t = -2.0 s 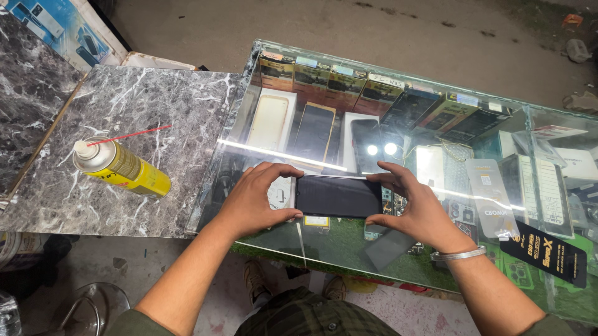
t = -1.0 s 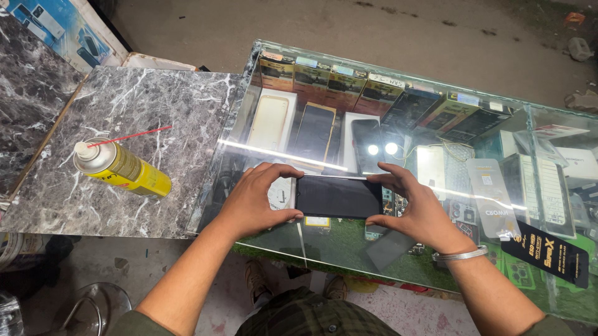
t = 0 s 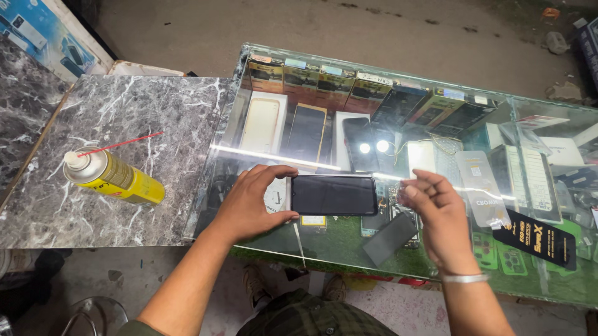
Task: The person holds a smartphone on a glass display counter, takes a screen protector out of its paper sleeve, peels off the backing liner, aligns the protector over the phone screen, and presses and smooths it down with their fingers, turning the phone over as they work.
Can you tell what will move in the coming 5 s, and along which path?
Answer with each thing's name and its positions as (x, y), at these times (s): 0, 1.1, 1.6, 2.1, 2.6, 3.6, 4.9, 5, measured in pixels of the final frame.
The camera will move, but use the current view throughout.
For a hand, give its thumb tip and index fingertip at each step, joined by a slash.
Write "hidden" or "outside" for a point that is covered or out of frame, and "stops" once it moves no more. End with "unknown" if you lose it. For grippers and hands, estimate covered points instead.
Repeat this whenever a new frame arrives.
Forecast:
right hand: (412, 191)/(413, 174) (310, 218)/(304, 210) (306, 220)/(303, 214) (303, 210)/(300, 200) (307, 189)/(303, 178) (376, 204)/(372, 196) (387, 171)/(391, 155) (387, 170)/(383, 156)

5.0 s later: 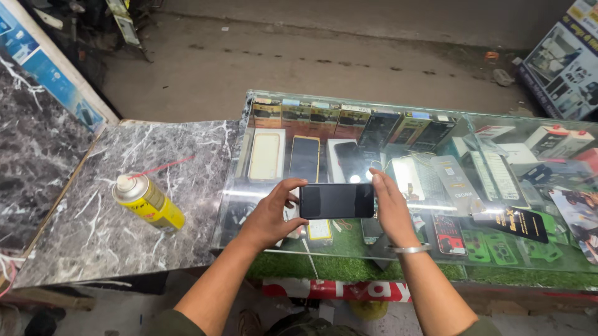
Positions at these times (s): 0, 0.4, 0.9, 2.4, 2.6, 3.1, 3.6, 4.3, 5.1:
black smartphone: (336, 201) (338, 185) (331, 187) stops
left hand: (308, 224)/(304, 181) (307, 190)/(297, 152) (296, 176)/(284, 156) (297, 172)/(282, 164) (297, 171)/(279, 167) (298, 169)/(278, 168) (295, 176)/(300, 161) (298, 172)/(301, 165) (292, 170)/(300, 166)
right hand: (378, 179)/(373, 170) (388, 184)/(376, 172) (361, 200)/(366, 171) (358, 203)/(359, 180) (359, 203)/(359, 180) (363, 199)/(359, 178) (367, 202)/(366, 176) (365, 204)/(365, 178) (373, 201)/(375, 177)

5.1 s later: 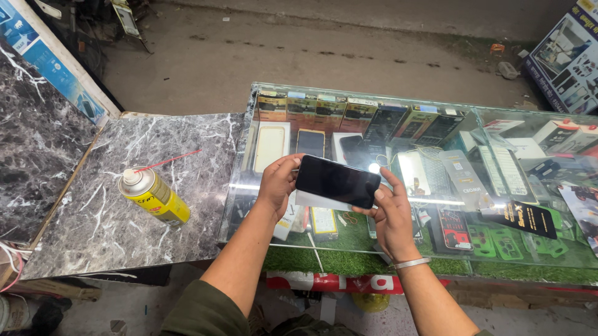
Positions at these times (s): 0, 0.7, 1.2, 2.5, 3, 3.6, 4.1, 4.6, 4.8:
black smartphone: (338, 182) (337, 184) (338, 185) (344, 192) (312, 170) (314, 172) (322, 175) stops
left hand: (298, 161)/(306, 158) (302, 168)/(309, 162) (308, 170)/(308, 165) (332, 212)/(340, 189) (326, 194)/(310, 164) (329, 198)/(315, 163) (333, 203)/(326, 173) (335, 208)/(332, 177) (333, 204)/(328, 174)
right hand: (379, 192)/(381, 169) (379, 193)/(379, 169) (379, 195)/(379, 169) (400, 193)/(402, 167) (352, 201)/(350, 184) (349, 198)/(343, 194) (349, 194)/(355, 205) (351, 186)/(347, 200) (365, 183)/(355, 198)

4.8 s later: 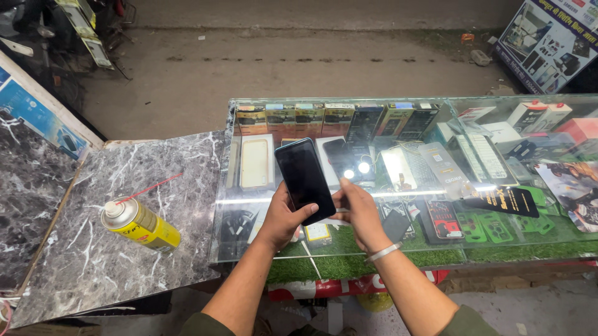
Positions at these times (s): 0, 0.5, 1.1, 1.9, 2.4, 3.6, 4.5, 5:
black smartphone: (306, 181) (305, 183) (315, 189) (315, 191) (323, 197) (316, 198) (322, 203) (326, 206)
left hand: (316, 208)/(308, 179) (313, 202)/(308, 179) (321, 210)/(319, 185) (320, 212)/(320, 187) (325, 218)/(324, 187) (319, 217)/(321, 191) (322, 224)/(325, 195) (324, 227)/(328, 198)
right hand: (346, 184)/(338, 199) (330, 200)/(322, 181) (333, 193)/(331, 190) (349, 182)/(351, 163) (341, 187)/(339, 171) (345, 189)/(343, 163) (345, 184)/(345, 168) (353, 182)/(350, 172)

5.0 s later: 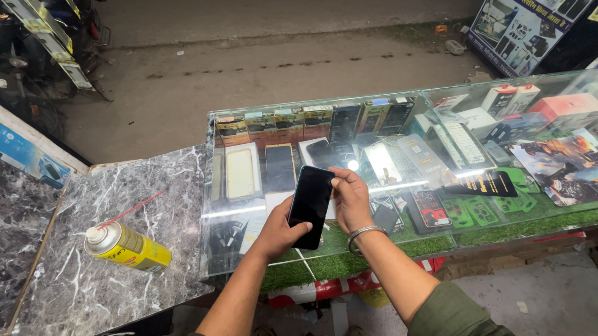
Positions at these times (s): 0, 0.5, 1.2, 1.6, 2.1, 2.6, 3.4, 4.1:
right hand: (335, 180)/(331, 171) (337, 179)/(337, 175) (338, 174)/(339, 178) (356, 170)/(348, 182) (335, 186)/(327, 166) (336, 184)/(329, 170) (336, 184)/(329, 173) (347, 177)/(335, 178)

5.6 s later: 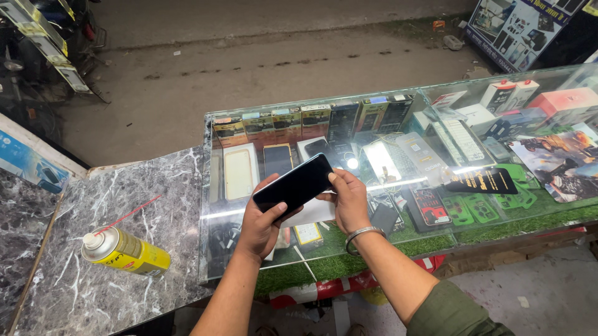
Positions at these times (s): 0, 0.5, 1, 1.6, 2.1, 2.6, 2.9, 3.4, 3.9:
right hand: (334, 174)/(324, 173) (328, 185)/(325, 159) (331, 182)/(331, 166) stops

